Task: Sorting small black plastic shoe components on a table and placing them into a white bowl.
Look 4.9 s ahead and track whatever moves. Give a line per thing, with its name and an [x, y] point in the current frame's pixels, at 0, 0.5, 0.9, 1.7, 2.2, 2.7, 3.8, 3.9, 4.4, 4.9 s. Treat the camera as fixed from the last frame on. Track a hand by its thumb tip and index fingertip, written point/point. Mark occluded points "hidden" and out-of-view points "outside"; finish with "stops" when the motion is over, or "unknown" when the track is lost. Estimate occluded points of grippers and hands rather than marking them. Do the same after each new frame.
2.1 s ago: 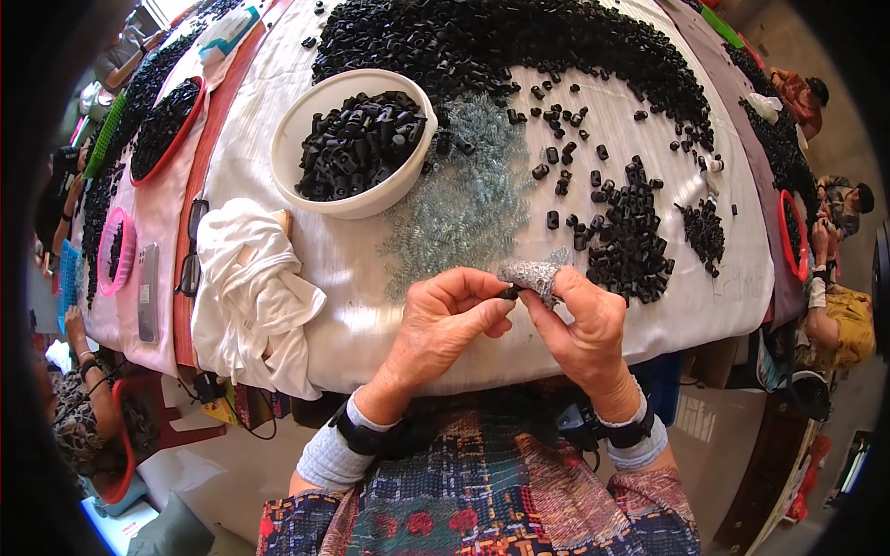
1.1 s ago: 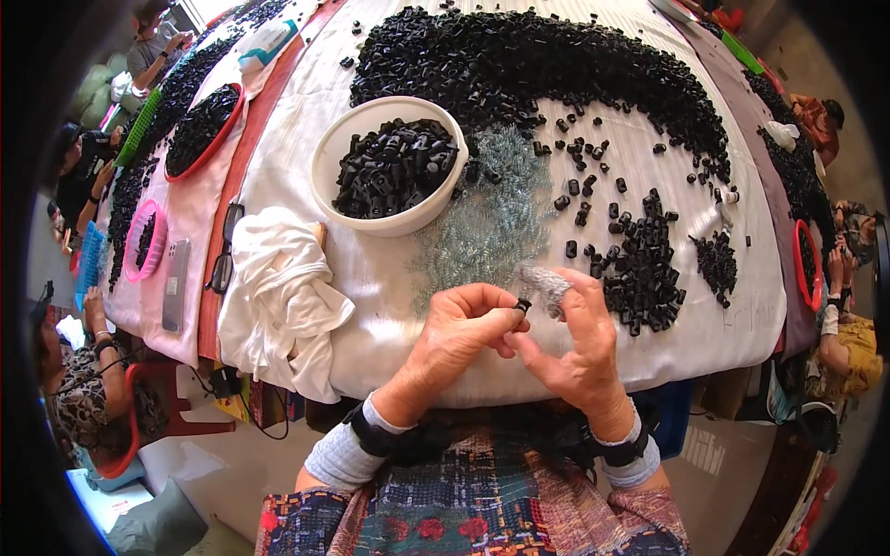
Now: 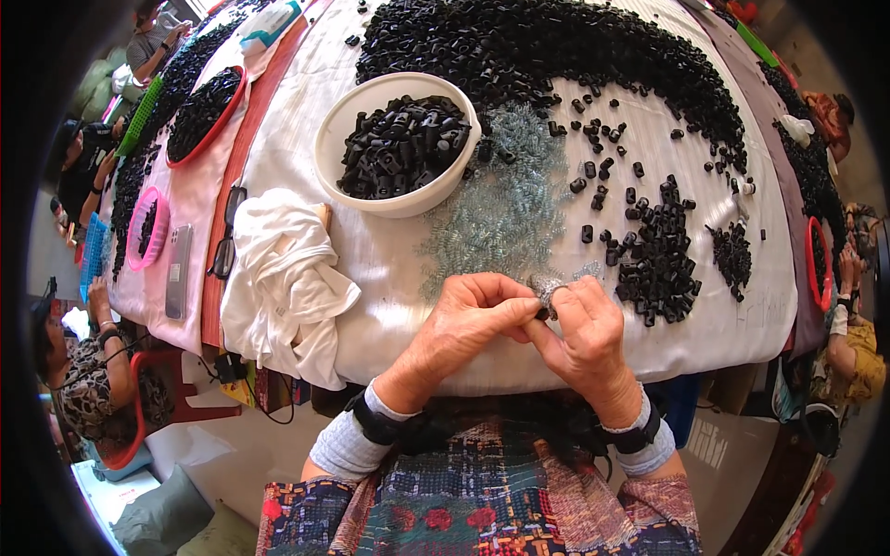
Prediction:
black plastic barrel piece: [541, 313] [538, 320] [461, 208] hidden hidden hidden hidden hidden hidden hidden
black plastic barrel piece: [587, 234] [587, 234] [587, 234] [586, 234] [558, 265] [521, 304] [533, 309] [532, 309] [545, 304] [545, 308]
left hand: [531, 303]/[535, 305] [534, 313]/[533, 318] [441, 202]/[461, 210] [492, 278]/[505, 267] [516, 313]/[521, 307] [511, 309]/[517, 296] [531, 319]/[531, 305] [532, 319]/[532, 305] [542, 319]/[542, 302] [538, 319]/[540, 305]
right hand: [530, 318]/[554, 303] [531, 328]/[551, 312] [603, 284]/[621, 267] [589, 252]/[593, 221] [527, 338]/[527, 310] [614, 281]/[614, 267] [558, 327]/[557, 297] [558, 328]/[556, 298] [572, 313]/[577, 285] [627, 270]/[632, 252]

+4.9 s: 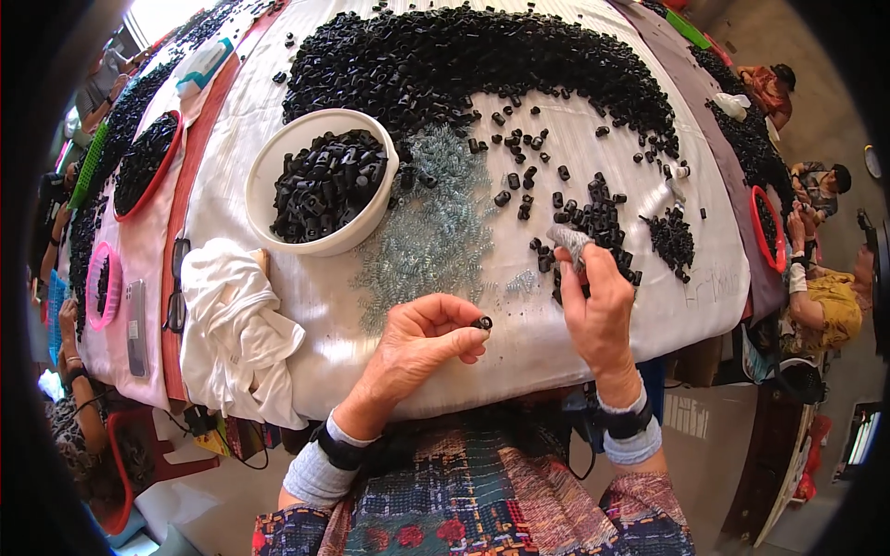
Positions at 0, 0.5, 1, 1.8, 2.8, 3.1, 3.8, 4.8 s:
small black plastic plunger: hidden hidden [510, 278] [491, 308] hidden hidden hidden hidden
right hand: [564, 272]/[566, 254] [541, 247]/[541, 231] [523, 281]/[527, 257] [500, 321]/[509, 307] [477, 340]/[502, 304] [478, 340]/[496, 315] [482, 337]/[501, 314] [477, 345]/[498, 331]

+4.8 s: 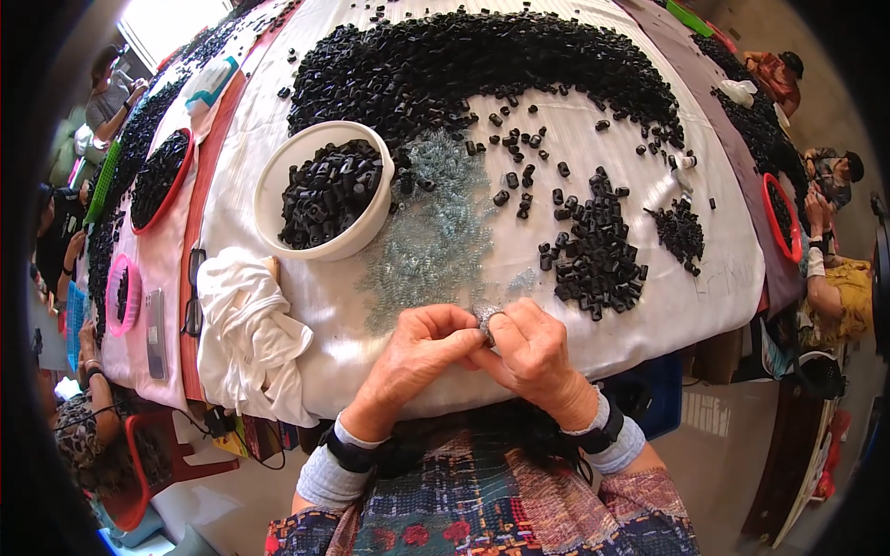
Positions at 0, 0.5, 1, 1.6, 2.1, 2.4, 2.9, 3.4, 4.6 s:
black plastic barrel piece: [484, 338] [410, 257] hidden hidden hidden hidden hidden hidden hidden
black plastic barrel piece: hidden hidden hidden [545, 261] [475, 319] [479, 319] stops
left hand: [478, 331]/[480, 334] [397, 262]/[404, 262] [291, 192]/[308, 178] [464, 317]/[471, 308] [477, 327]/[481, 321] [473, 325]/[481, 316] stops
right hand: [477, 345]/[496, 330] [548, 276]/[552, 249] [572, 276]/[576, 249] [545, 271]/[550, 246] [527, 311]/[520, 281] [543, 258]/[528, 236] [540, 252]/[528, 228] [548, 251]/[539, 221] [506, 319]/[502, 298]

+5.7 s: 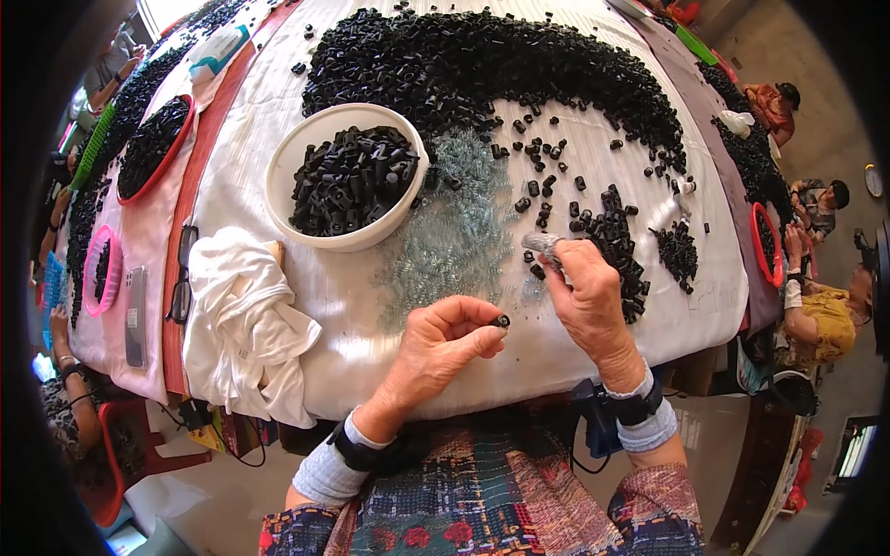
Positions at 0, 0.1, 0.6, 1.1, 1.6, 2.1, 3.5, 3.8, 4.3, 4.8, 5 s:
black plastic barrel piece: [501, 321] [500, 323] [502, 321] [499, 316] [500, 319] [500, 321] [507, 330] [506, 330] [502, 326] [496, 321] [453, 260]
small black plastic plunger: hidden [531, 258] [531, 264] [510, 309] hidden hidden hidden hidden hidden hidden hidden
left hand: [498, 331]/[499, 317] [497, 334]/[499, 320] [499, 332]/[501, 318] [501, 328]/[499, 314] [501, 331]/[499, 319] [498, 326]/[497, 321] [498, 324]/[499, 327] [495, 321]/[498, 327] [485, 310]/[493, 317] [493, 330]/[494, 333] [436, 264]/[454, 275]
right hand: [554, 268]/[552, 247] [544, 268]/[538, 245] [541, 273]/[538, 251] [518, 319]/[522, 305] [518, 326]/[521, 313] [513, 338]/[516, 315] [493, 337]/[517, 322] [495, 334]/[520, 317] [495, 333]/[520, 316] [499, 346]/[522, 326] [577, 296]/[591, 275]

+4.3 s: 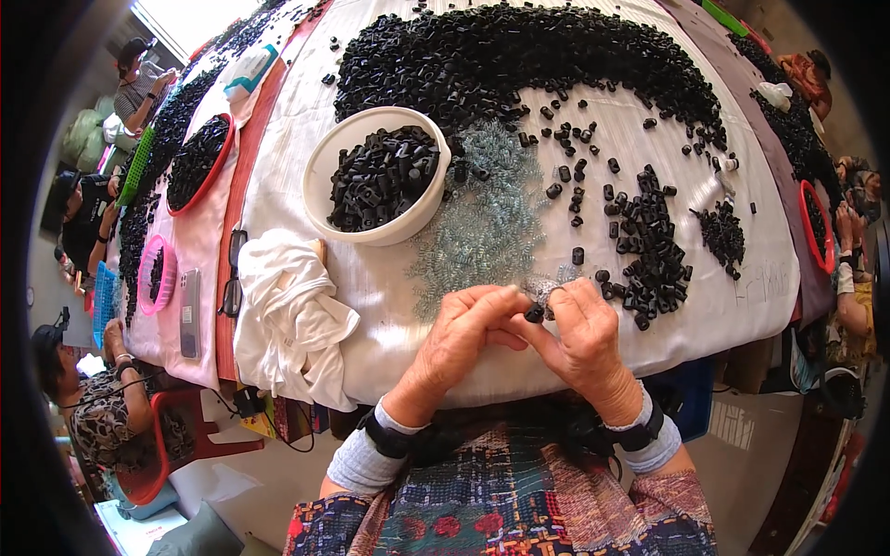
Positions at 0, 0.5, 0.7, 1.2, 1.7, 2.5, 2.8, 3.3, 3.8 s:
black plastic barrel piece: [534, 314] [528, 309] [477, 250] hidden hidden hidden hidden hidden hidden
black plastic barrel piece: [602, 277] [602, 277] [602, 277] [600, 275] [548, 307] [510, 303] [511, 302] [532, 307] [543, 313]
left hand: [515, 298]/[526, 306] [523, 318]/[526, 321] [460, 254]/[481, 264] [376, 199]/[402, 194] [530, 308]/[537, 300] [500, 298]/[513, 288] [506, 307]/[514, 292] [530, 317]/[530, 305] [540, 325]/[540, 308]
right hand: [527, 322]/[551, 304] [532, 335]/[553, 314] [613, 283]/[626, 260] [610, 279]/[614, 254] [559, 311]/[565, 279] [601, 285]/[596, 268] [591, 286]/[586, 266] [595, 292]/[595, 273] [568, 328]/[561, 299]

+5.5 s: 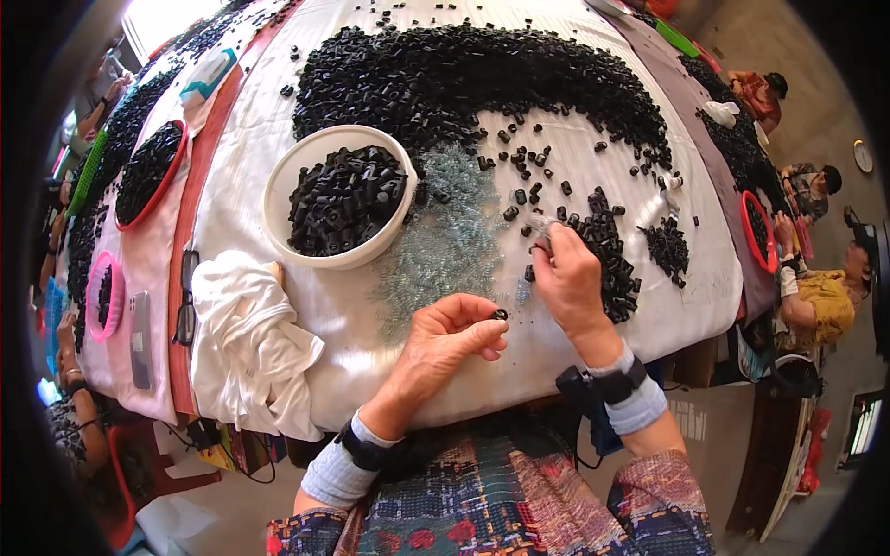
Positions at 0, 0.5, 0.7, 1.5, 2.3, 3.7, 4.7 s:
black plastic barrel piece: [499, 316] [504, 317] [502, 319] [509, 323] [507, 334] [513, 343] hidden
small black plastic plunger: [537, 247] [517, 309] [511, 310] hidden hidden hidden hidden
left hand: [497, 324]/[496, 313] [503, 326]/[499, 317] [505, 330]/[501, 317] [505, 330]/[503, 322] [500, 327]/[502, 327] [506, 340]/[506, 342] [357, 236]/[372, 224]
right hand: [537, 249]/[541, 234] [526, 311]/[531, 288] [520, 315]/[529, 299] [519, 335]/[525, 315] [496, 340]/[514, 320] [500, 349]/[519, 328] [536, 275]/[537, 249]

